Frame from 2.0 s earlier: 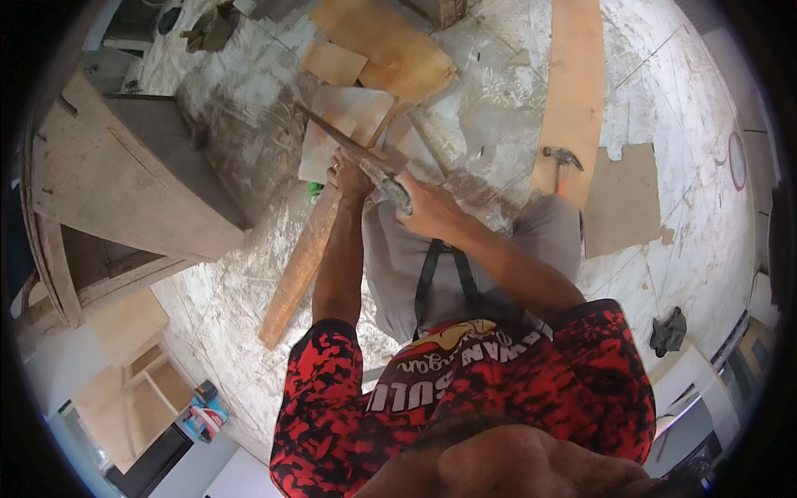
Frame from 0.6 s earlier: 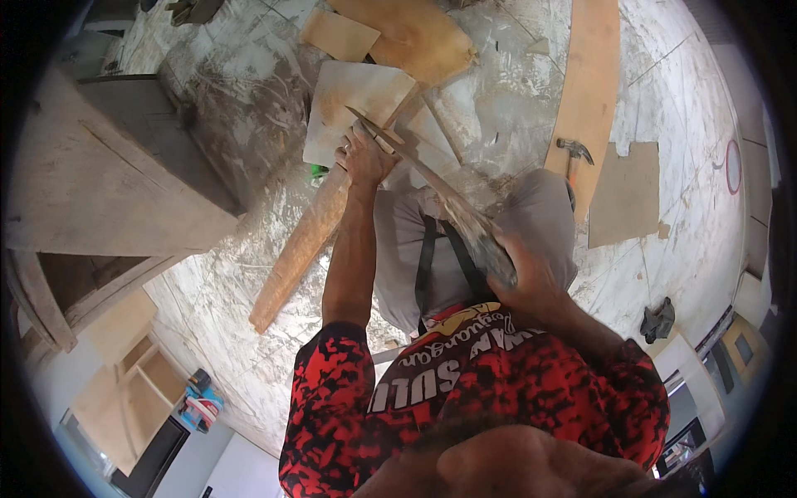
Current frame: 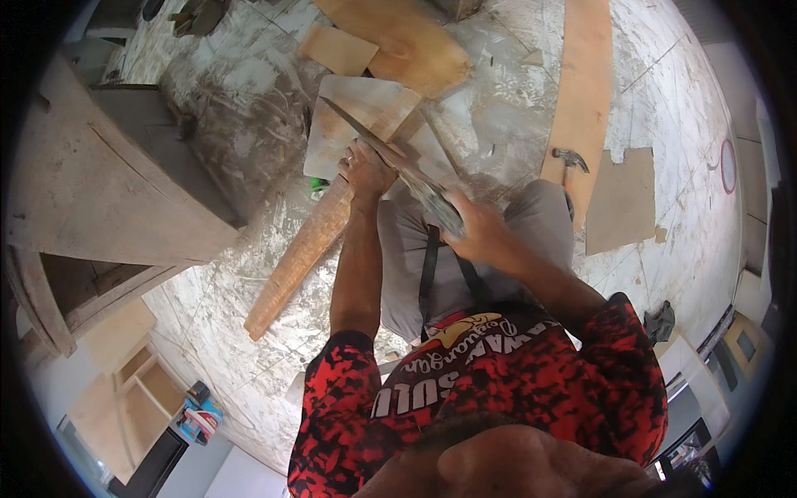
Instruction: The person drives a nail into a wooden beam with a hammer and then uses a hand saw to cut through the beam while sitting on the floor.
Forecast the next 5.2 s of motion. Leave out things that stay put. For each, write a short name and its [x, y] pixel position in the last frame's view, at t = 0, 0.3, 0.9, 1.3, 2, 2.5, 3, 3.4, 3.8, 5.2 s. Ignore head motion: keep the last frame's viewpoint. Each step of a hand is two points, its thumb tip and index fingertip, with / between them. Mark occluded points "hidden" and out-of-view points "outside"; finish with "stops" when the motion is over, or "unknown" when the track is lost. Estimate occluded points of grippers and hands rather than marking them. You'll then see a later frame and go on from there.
hand saw: [401, 167] [394, 173] [392, 150] [411, 173] [408, 169] [436, 198] [397, 171] [435, 195] [434, 200] [393, 175]
long wooden beam: [319, 229] [321, 238] [297, 231] [314, 242] [315, 231] [309, 239] [315, 232] [309, 233] stops
left hand: [395, 163]/[356, 139] [401, 167]/[360, 143] [365, 132]/[312, 110] [387, 142]/[339, 128] [371, 141]/[330, 124] [362, 148]/[322, 136] [367, 140]/[323, 127] [365, 142]/[319, 128] [361, 149]/[320, 136] [356, 148]/[317, 130]
right hand: [448, 235]/[447, 200] [445, 244]/[446, 204] [435, 189]/[433, 162] [452, 206]/[453, 175] [464, 223]/[461, 196] [496, 259]/[492, 226] [449, 221]/[441, 188] [481, 243]/[474, 205] [478, 254]/[475, 215] [438, 236]/[430, 195]

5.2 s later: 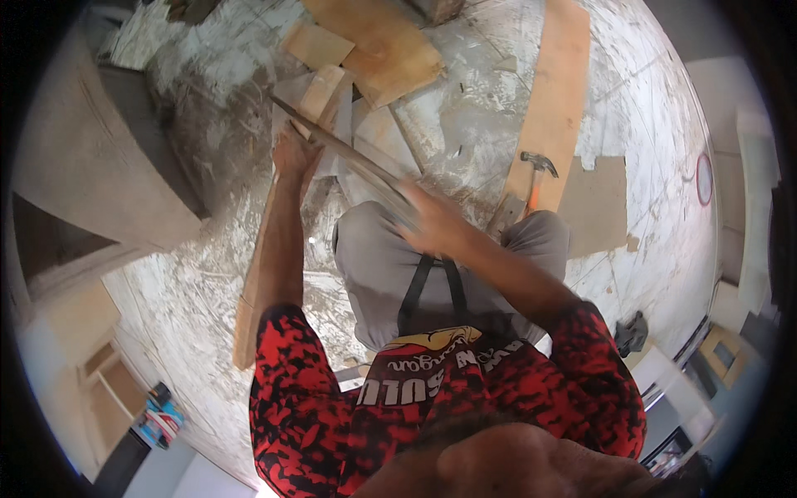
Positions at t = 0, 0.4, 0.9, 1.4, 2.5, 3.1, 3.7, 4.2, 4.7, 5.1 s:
hand saw: [352, 158] [295, 118] [299, 121] [300, 118] [382, 174] [378, 185] [322, 132] [351, 153] [361, 140] [428, 128]
long wooden beam: [265, 224] [270, 209] [274, 196] [271, 198] [265, 222] [268, 225] [270, 220] [270, 218] [267, 232] [266, 254]
right hand: [395, 224]/[389, 181] [336, 174]/[332, 138] [347, 173]/[341, 137] [347, 183]/[341, 146] [423, 235]/[416, 192] [425, 240]/[419, 198] [369, 188]/[357, 152] [398, 207]/[392, 167] [395, 169]/[392, 148] [496, 204]/[503, 187]

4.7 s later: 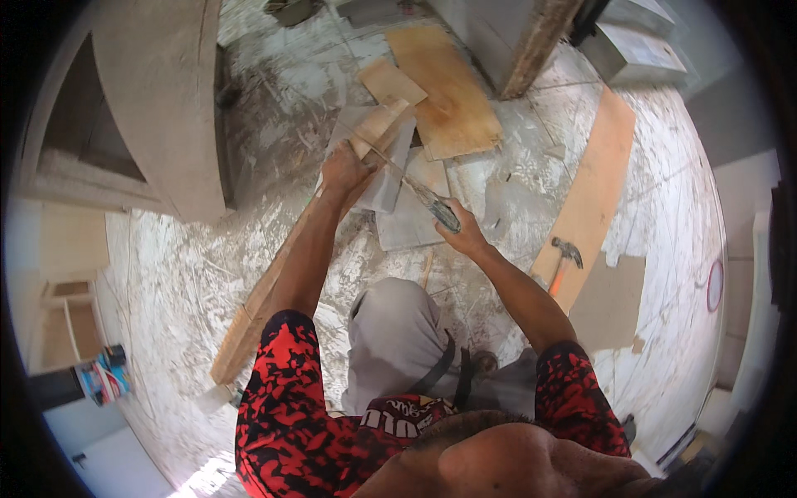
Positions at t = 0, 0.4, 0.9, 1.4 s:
hand saw: [411, 186] [482, 184] [567, 258] [533, 262]
long wooden beam: [290, 245] [282, 267] [330, 239] [354, 279]
left hand: [377, 166]/[345, 147] [370, 166]/[344, 146] [382, 180]/[359, 145] [426, 231]/[411, 195]
right hand: [436, 222]/[438, 201] [528, 270]/[538, 255] [561, 334]/[566, 335] [536, 328]/[542, 327]

